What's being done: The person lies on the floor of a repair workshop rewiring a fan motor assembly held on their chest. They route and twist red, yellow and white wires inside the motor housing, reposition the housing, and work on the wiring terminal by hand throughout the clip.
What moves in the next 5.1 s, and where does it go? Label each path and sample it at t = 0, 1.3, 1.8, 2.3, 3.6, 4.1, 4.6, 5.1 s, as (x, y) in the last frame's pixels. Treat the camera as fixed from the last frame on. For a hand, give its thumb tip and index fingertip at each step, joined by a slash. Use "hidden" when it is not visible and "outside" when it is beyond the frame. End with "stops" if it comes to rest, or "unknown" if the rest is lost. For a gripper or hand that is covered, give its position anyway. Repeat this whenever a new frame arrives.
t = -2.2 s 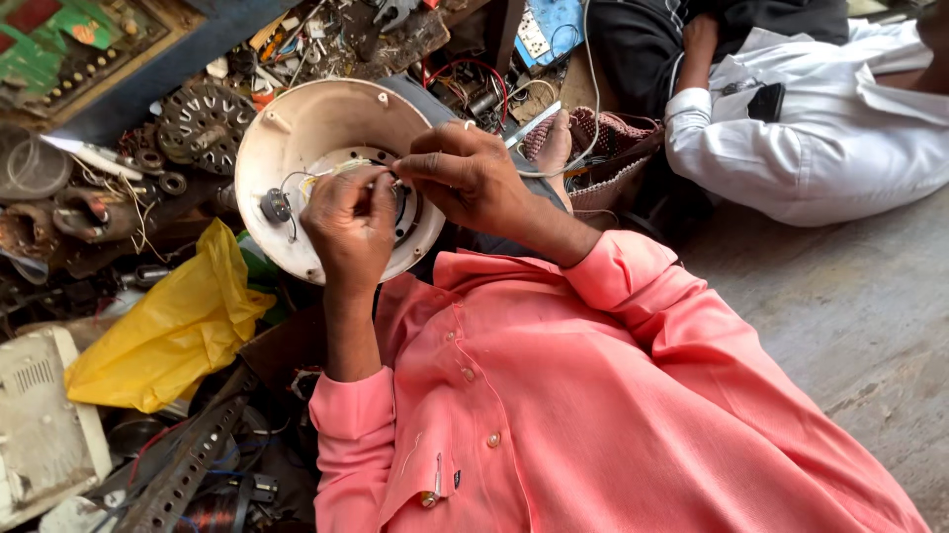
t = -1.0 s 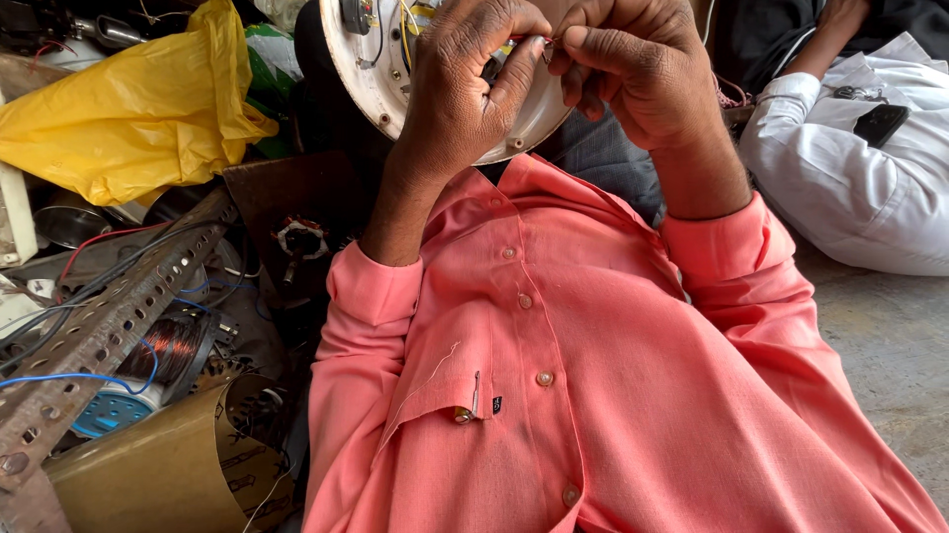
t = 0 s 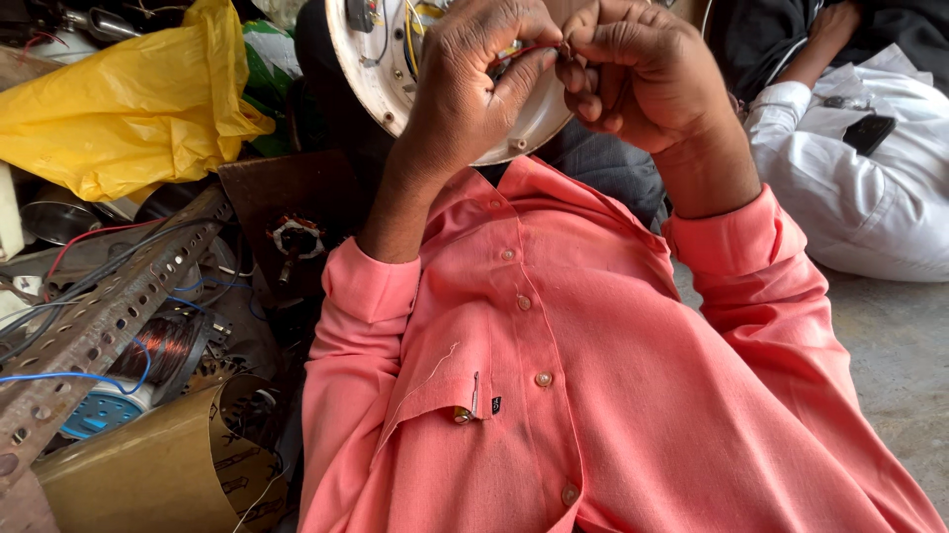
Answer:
thin red wire: (543, 47) outside outside (565, 33) (575, 37) stops
left hand: (550, 52)/(544, 42) outside (561, 23)/outside (562, 33)/(559, 13) (569, 37)/(566, 13) (571, 59)/(566, 39) (566, 46)/(566, 18) (572, 54)/(572, 22)
right hand: (593, 35)/(585, 41) outside (586, 10)/outside (586, 35)/(588, 10) (592, 36)/outside (593, 25)/(595, 45) (600, 30)/(585, 14) (604, 29)/(599, 34)

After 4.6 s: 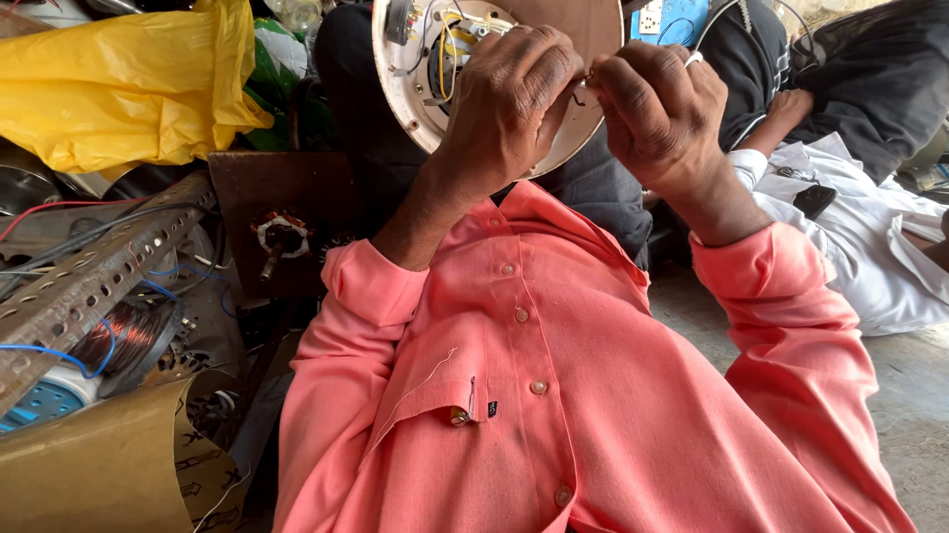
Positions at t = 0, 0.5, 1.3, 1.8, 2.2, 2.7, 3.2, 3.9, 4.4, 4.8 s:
thin red wire: (583, 81) (589, 83) (595, 84) (574, 71) (567, 59) (563, 54) (551, 70) (494, 35) (474, 26) (485, 14)
left hand: (572, 88)/(577, 64) (578, 95)/(582, 68) (563, 87)/(567, 74) (547, 78)/(553, 65) (541, 66)/(545, 55) (530, 62)/(538, 46) (530, 72)/(534, 64) (423, 54)/(428, 41) (379, 25)/(377, 12) (408, 18)/(407, 11)
right hand: (604, 80)/(595, 63) (608, 79)/(601, 83) (591, 101)/(598, 77) (573, 109)/(566, 63) (549, 63)/(553, 51) (569, 87)/(559, 43) (538, 80)/(536, 77) (524, 59)/(530, 46) (564, 46)/(568, 45) (576, 38)/(577, 42)

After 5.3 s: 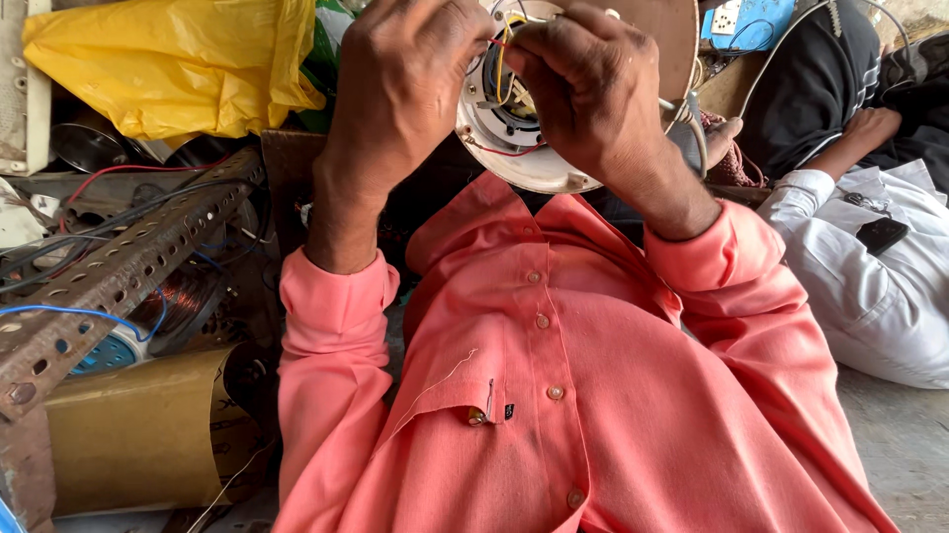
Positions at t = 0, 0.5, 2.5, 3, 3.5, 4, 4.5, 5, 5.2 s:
round white motor housing: (564, 71) (564, 71) (548, 69) (548, 81) (566, 70) (600, 89) stops
thin red wire: (495, 43) hidden (573, 101) (573, 101) (604, 60) (683, 97) (644, 121) (594, 138) (568, 139)
left hand: (471, 41)/(475, 34) (451, 18)/outside outside outside (492, 133)/(421, 57) (562, 157)/(616, 123) (542, 141)/(559, 129) (524, 157)/(527, 145) (498, 158)/(510, 149)
right hand: (520, 54)/(522, 51) (534, 29)/(532, 30) (555, 203)/(536, 180) (586, 168)/(636, 75) (642, 19)/(641, 29) (629, 131)/(647, 121) (609, 153)/(619, 148) (561, 181)/(573, 183) (553, 206)/(572, 179)

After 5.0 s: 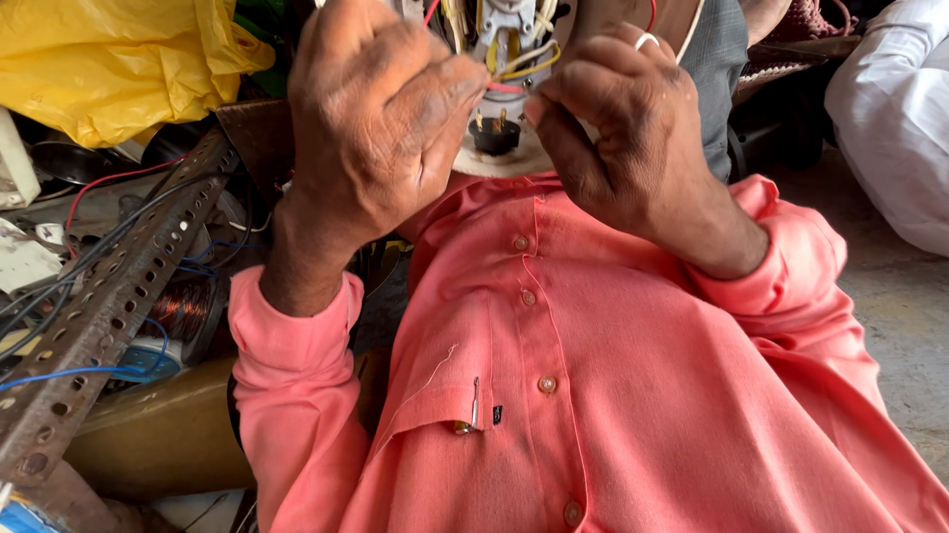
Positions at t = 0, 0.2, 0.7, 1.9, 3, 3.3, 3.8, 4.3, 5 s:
round white motor housing: (512, 44) (512, 44) (512, 44) (512, 44) (512, 44) (512, 44) (512, 44) (495, 76) (465, 91)
thin red wire: (504, 89) (477, 91) outside outside outside (444, 2) (454, 19) (419, 34) (384, 50)
left hand: (472, 93)/(466, 80) (439, 101)/(445, 90) (490, 121)/(502, 89) (499, 31)/(494, 13) (441, 109)/(436, 98) (451, 111)/(442, 102) (460, 106)/(455, 109) (442, 117)/(434, 117) (407, 144)/(400, 137)
right hand: (532, 108)/(549, 108) (528, 143)/(546, 103) (533, 123)/(532, 99) (547, 21)/outside (526, 126)/(516, 114) (525, 130)/(506, 89) (524, 129)/(522, 107) (624, 135)/(647, 67) (568, 140)/(570, 100)

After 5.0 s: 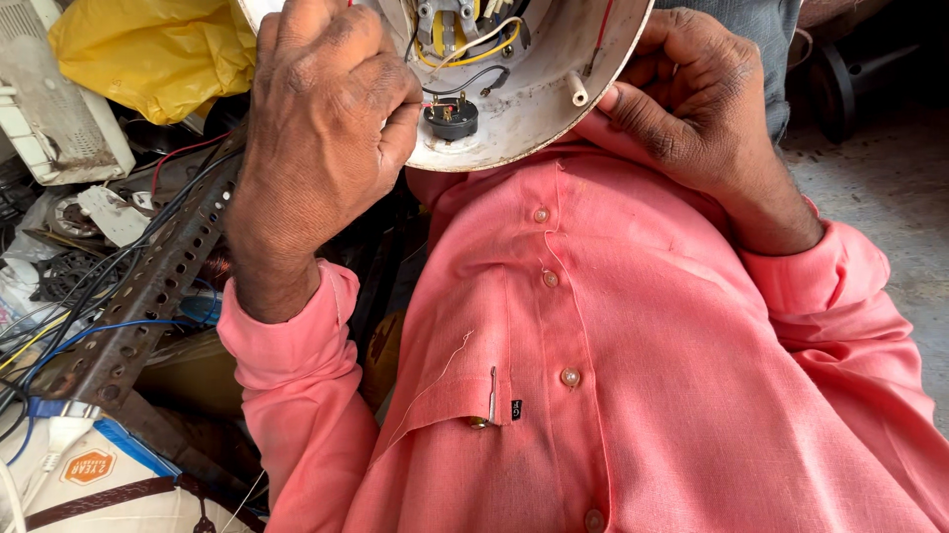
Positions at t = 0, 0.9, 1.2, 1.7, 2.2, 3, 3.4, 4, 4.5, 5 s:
round white motor housing: (452, 44) (448, 40) (447, 32) (449, 40) (455, 39) (493, 56) (505, 50) stops
thin red wire: (350, 4) outside outside (380, 4) outside (466, 96) (466, 87) (461, 87) (454, 84) (462, 86)
left hand: (409, 109)/(398, 103) (419, 99)/(409, 102) (421, 97)/(411, 94) (430, 93)/(418, 95) (412, 97)/(398, 96) (439, 81)/(422, 80) (449, 63)/(433, 67) (440, 73)/(427, 73) (425, 68)/(421, 69) (447, 65)/(430, 51)
right hand: (601, 92)/(607, 39) (606, 91)/(617, 61) (613, 89)/(619, 51) (611, 87)/(619, 46) (615, 87)/(621, 44) (633, 78)/(643, 43) (643, 63)/(654, 41) (639, 64)/(652, 38) (643, 62)/(654, 29) (648, 60)/(658, 37)

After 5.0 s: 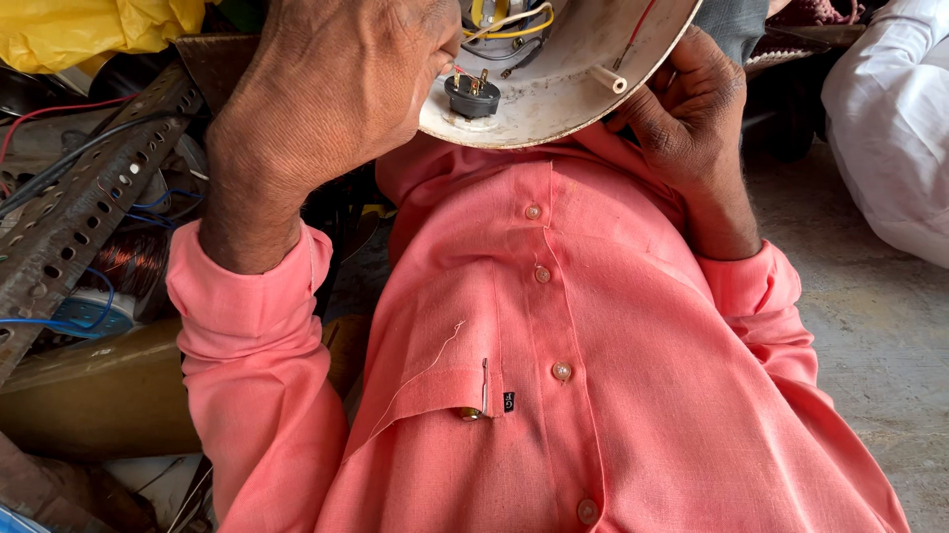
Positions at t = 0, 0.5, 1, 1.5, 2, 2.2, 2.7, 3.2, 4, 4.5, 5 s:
round white motor housing: (513, 37) (514, 40) (515, 40) (515, 39) (509, 26) (512, 26) outside stops
thin red wire: (457, 68) (454, 66) (459, 62) (458, 67) (460, 75) (460, 72) (454, 63) outside outside (481, 18) outside
left hand: (443, 44)/(429, 26) (437, 44)/(423, 34) (449, 49)/(436, 30) (444, 47)/(433, 37) (445, 53)/(433, 59) (443, 52)/(430, 59) (434, 62)/(432, 60) (441, 45)/(445, 50) (482, 66)/(460, 79) (494, 100)/(488, 96) (509, 73)/(509, 73)
right hand: (614, 76)/(622, 57) (617, 79)/(628, 59) (616, 76)/(624, 57) (619, 75)/(624, 48) (633, 70)/(646, 55) (638, 78)/(658, 77) (524, 97)/(531, 89) (521, 85)/(505, 78) (518, 95)/(519, 83) (521, 109)/(521, 86) (525, 109)/(523, 72)

